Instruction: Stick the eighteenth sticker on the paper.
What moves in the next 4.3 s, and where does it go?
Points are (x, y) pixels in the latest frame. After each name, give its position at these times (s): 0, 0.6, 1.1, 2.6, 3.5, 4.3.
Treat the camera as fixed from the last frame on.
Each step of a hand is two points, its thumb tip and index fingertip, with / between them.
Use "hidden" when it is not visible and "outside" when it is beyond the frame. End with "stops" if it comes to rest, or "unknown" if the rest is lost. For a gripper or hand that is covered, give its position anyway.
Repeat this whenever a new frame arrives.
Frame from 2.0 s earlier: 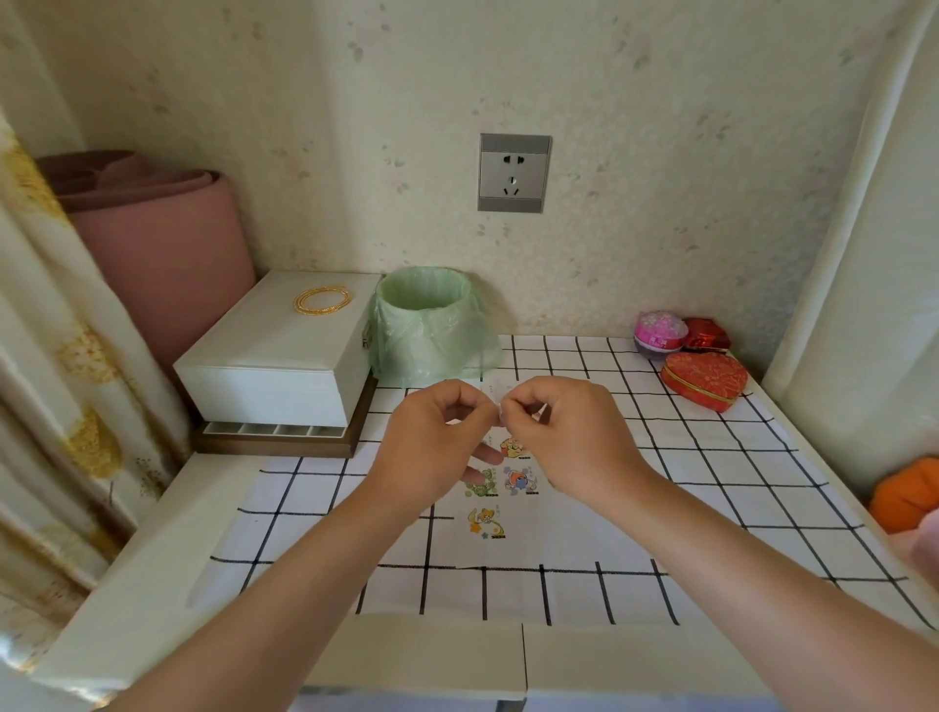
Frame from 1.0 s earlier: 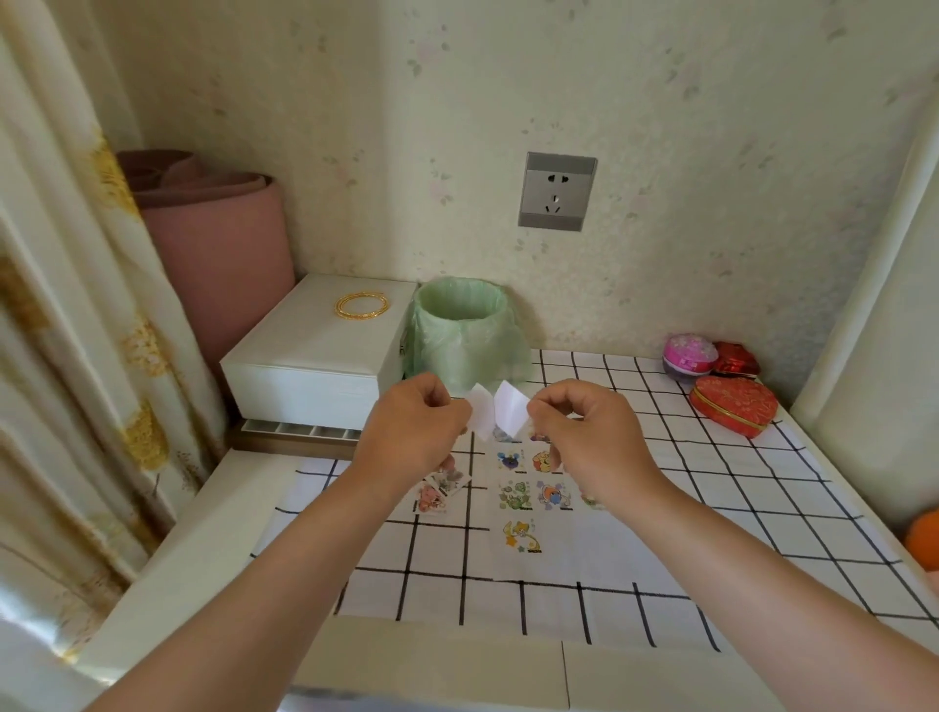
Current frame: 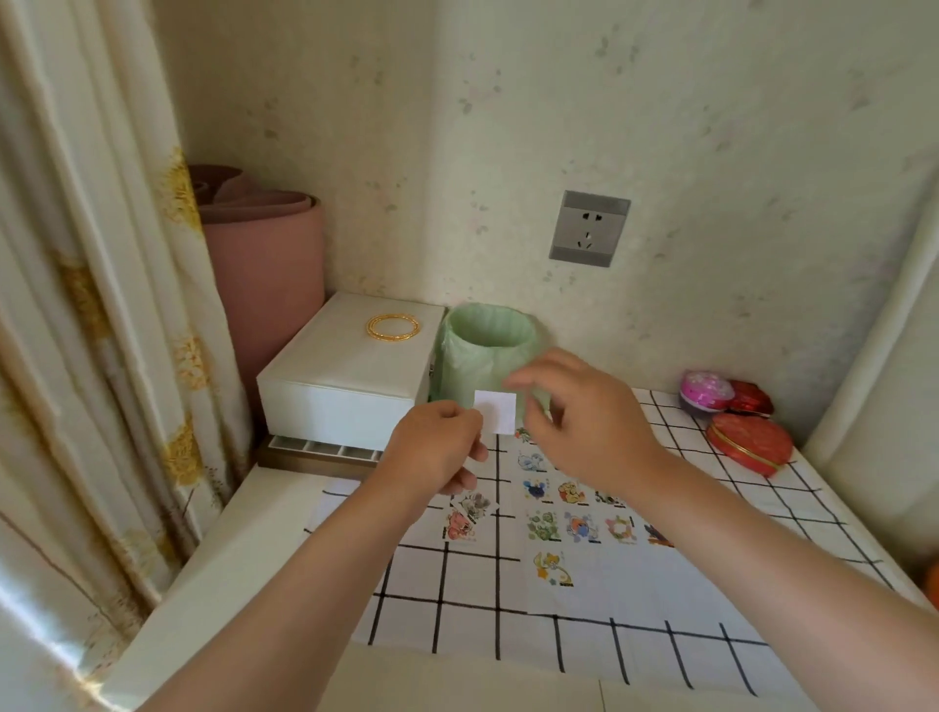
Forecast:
yellow and blue cartoon sticker: (494, 413) (568, 471) (578, 481) (594, 565) stops
left hand: (466, 425)/(481, 434) (560, 486)/(568, 502) (559, 470)/(563, 475) (581, 590)/(567, 509) (579, 592)/(569, 512) (583, 596)/(600, 585)
right hand: (526, 398)/(507, 383) (586, 477)/(584, 485) (594, 485)/(591, 480) (589, 553)/(600, 551) (589, 556)/(599, 552) (614, 580)/(603, 572)

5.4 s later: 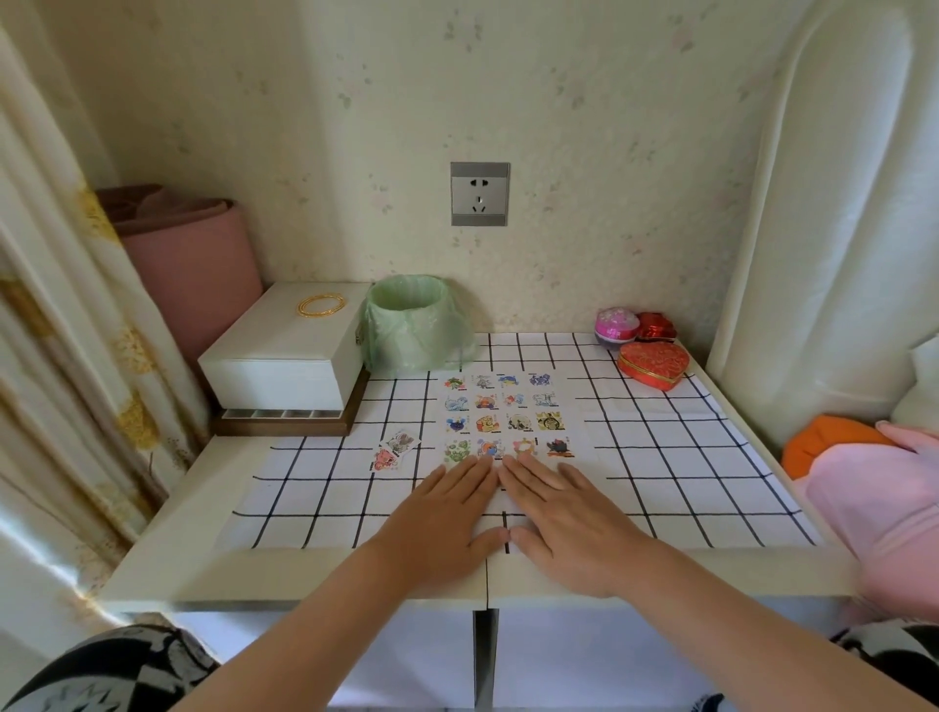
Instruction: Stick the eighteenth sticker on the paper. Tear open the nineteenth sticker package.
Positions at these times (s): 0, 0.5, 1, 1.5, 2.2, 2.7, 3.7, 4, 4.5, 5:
gray cartoon sticker: (401, 442) (401, 442) (401, 442) (401, 442) (397, 440) (439, 421) (498, 406) stops
left hand: (510, 529)/(499, 461) (496, 525)/(489, 456) (469, 476)/(456, 426) (395, 445)/(384, 422) (394, 435)/(393, 431) (429, 417)/(430, 406) (503, 394)/(503, 387) stops
right hand: (508, 522)/(501, 461) (490, 542)/(490, 465) (480, 475)/(485, 457) (413, 440)/(410, 424) (394, 446)/(396, 433) (449, 411)/(445, 412) (515, 389)/(505, 400) (513, 393)/(509, 405) (514, 387)/(507, 400) (522, 386)/(514, 406)

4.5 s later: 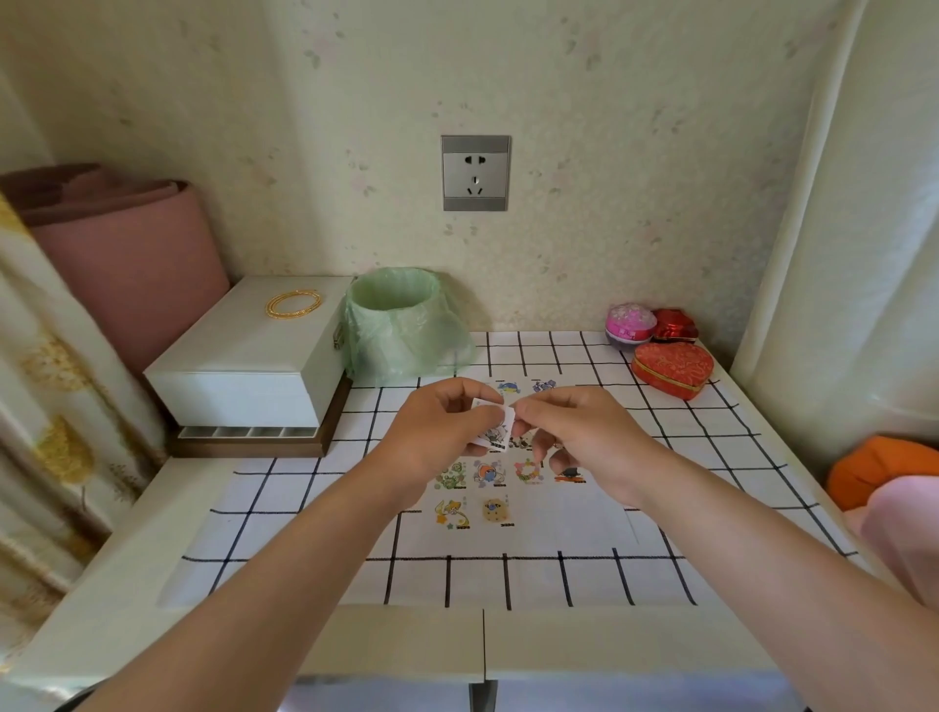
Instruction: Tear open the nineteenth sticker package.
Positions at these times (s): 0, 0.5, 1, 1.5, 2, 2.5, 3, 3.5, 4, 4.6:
gray cartoon sticker: (496, 427) (502, 427) (496, 417) (495, 417) (493, 408) (494, 417) (491, 415) (487, 410) (490, 413) (502, 408)
left hand: (501, 412)/(504, 404) (508, 415)/(512, 405) (500, 404)/(514, 396) (500, 405)/(514, 393) (495, 395)/(512, 380) (499, 408)/(512, 394) (497, 403)/(507, 391) (491, 400)/(501, 388) (494, 401)/(504, 388) (500, 403)/(505, 407)
right hand: (516, 407)/(508, 422) (526, 405)/(516, 429) (522, 396)/(508, 419) (524, 398)/(512, 426) (519, 388)/(503, 398) (518, 406)/(510, 421) (518, 403)/(505, 416) stops

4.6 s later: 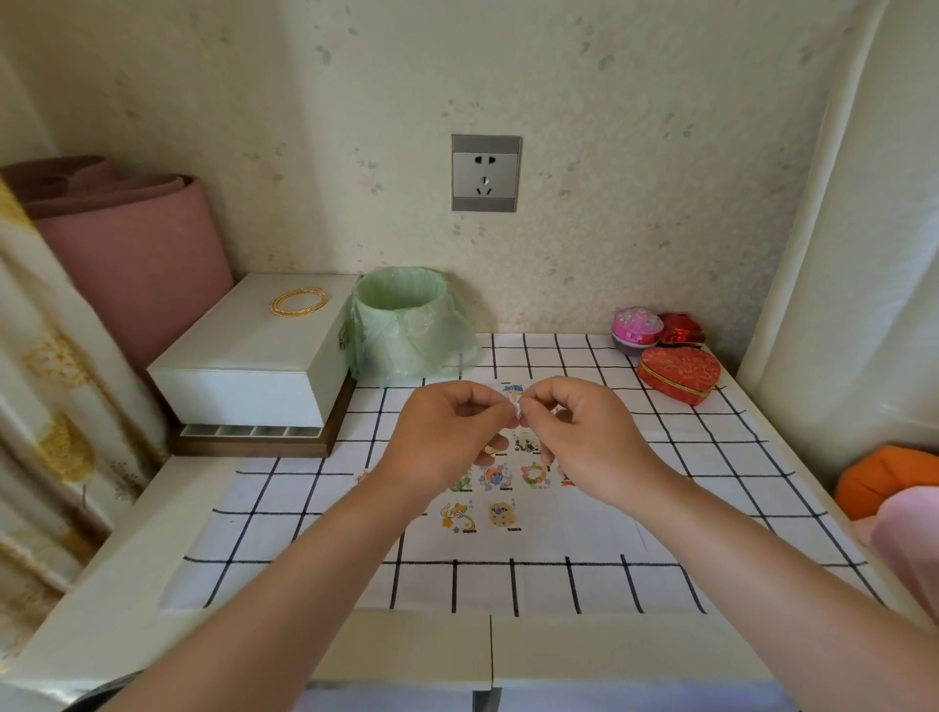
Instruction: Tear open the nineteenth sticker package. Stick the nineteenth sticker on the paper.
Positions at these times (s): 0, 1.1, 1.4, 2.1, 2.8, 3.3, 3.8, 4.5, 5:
gray cartoon sticker: (512, 411) (351, 360) (352, 356) (465, 396) (527, 450) (525, 443) (534, 479) (553, 490) (545, 511)
white sticker backing paper: hidden (413, 292) (393, 291) hidden hidden hidden hidden hidden hidden
left hand: (510, 406)/(514, 410) (328, 373)/(339, 388) (324, 371)/(339, 383) (440, 403)/(446, 420) (499, 441)/(523, 422) (503, 456)/(519, 453) (520, 466)/(528, 461) (509, 499)/(518, 457) (516, 531)/(519, 465)
right hand: (525, 400)/(516, 414) (422, 288)/(414, 291) (418, 288)/(415, 291) (487, 383)/(481, 387) (545, 448)/(536, 455) (560, 430)/(550, 428) (528, 458)/(533, 461) (565, 477)/(567, 481) (540, 496)/(549, 497)

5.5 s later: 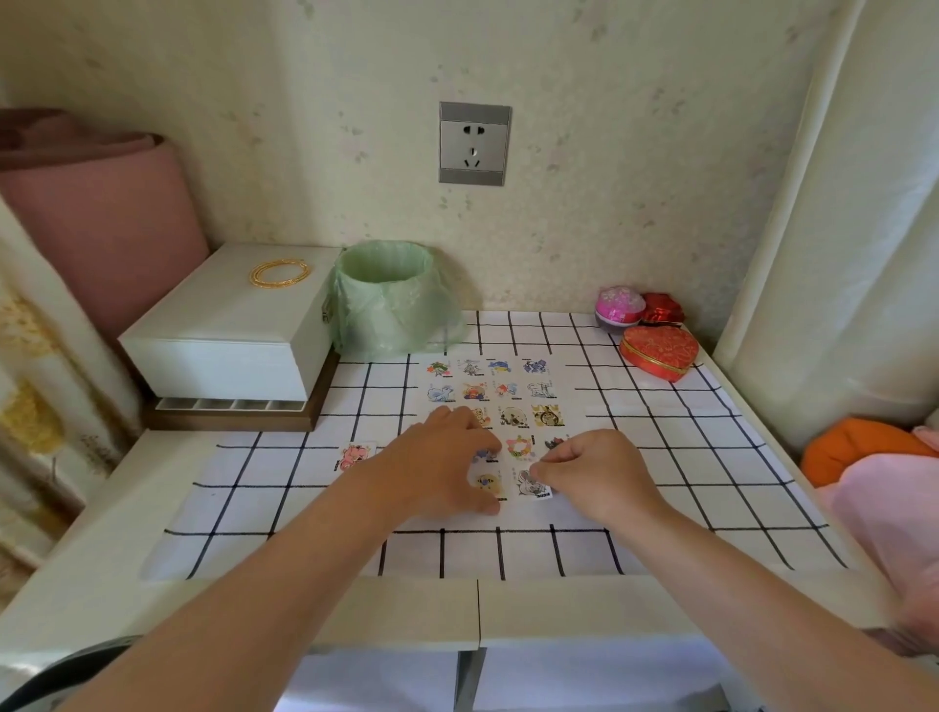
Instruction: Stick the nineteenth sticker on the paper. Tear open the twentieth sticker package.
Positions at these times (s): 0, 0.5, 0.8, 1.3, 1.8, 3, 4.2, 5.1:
pink cartoon sticker: (354, 457) (354, 457) (354, 457) (354, 457) (354, 457) (362, 447) (476, 374) (476, 374)
left hand: (504, 500)/(505, 438) (497, 495)/(521, 490) (496, 499)/(518, 488) (505, 531)/(504, 510) (511, 514)/(517, 489) (366, 435)/(365, 432) (482, 360)/(485, 357) (484, 363)/(490, 361)
right hand: (529, 469)/(535, 471) (528, 468)/(538, 473) (533, 466)/(548, 439) (570, 516)/(545, 499) (569, 482)/(562, 495) (385, 443)/(382, 454) (492, 360)/(490, 365) (504, 361)/(491, 373)

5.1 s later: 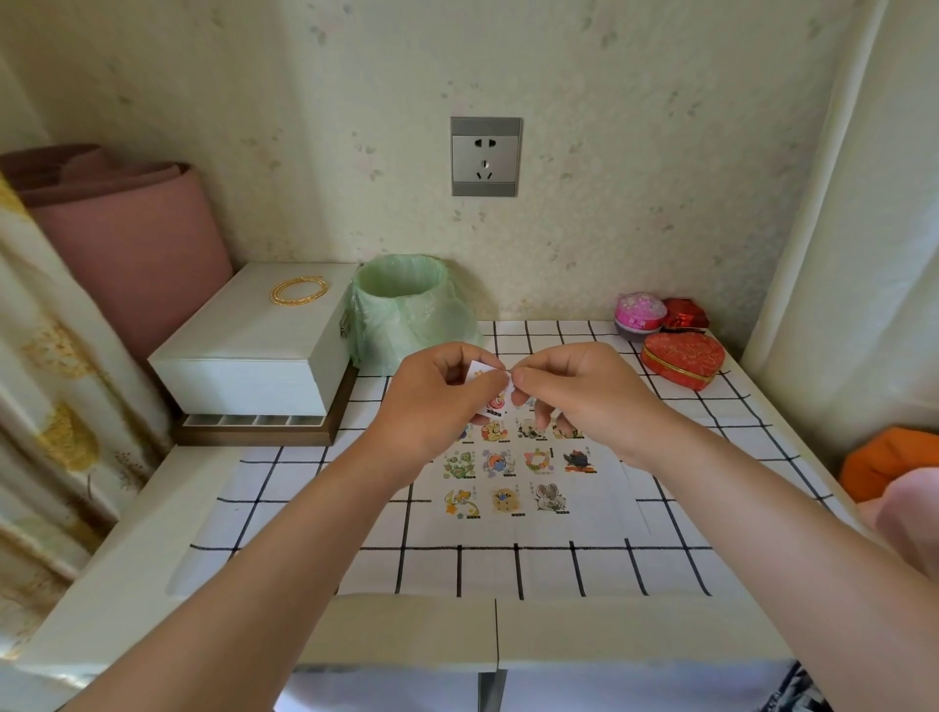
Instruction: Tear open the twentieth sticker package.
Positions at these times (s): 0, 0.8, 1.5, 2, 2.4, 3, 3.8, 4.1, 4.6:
pink cartoon sticker: (490, 389) (492, 395) (503, 384) (519, 357) (525, 352) (524, 351) (519, 358) (492, 368) (505, 371)
left hand: (498, 378)/(503, 375) (497, 382)/(508, 381) (503, 375)/(505, 376) (504, 386)/(519, 359) (515, 389)/(527, 356) (515, 386)/(523, 359) (508, 379)/(519, 358) (503, 368)/(488, 324) (505, 374)/(506, 376)
right hand: (518, 375)/(505, 388) (519, 379)/(504, 394) (518, 369)/(503, 385) (522, 356)/(510, 363) (529, 358)/(517, 365) (525, 359)/(514, 364) (525, 358)/(512, 369) (519, 370)/(509, 398) (520, 365)/(507, 388)

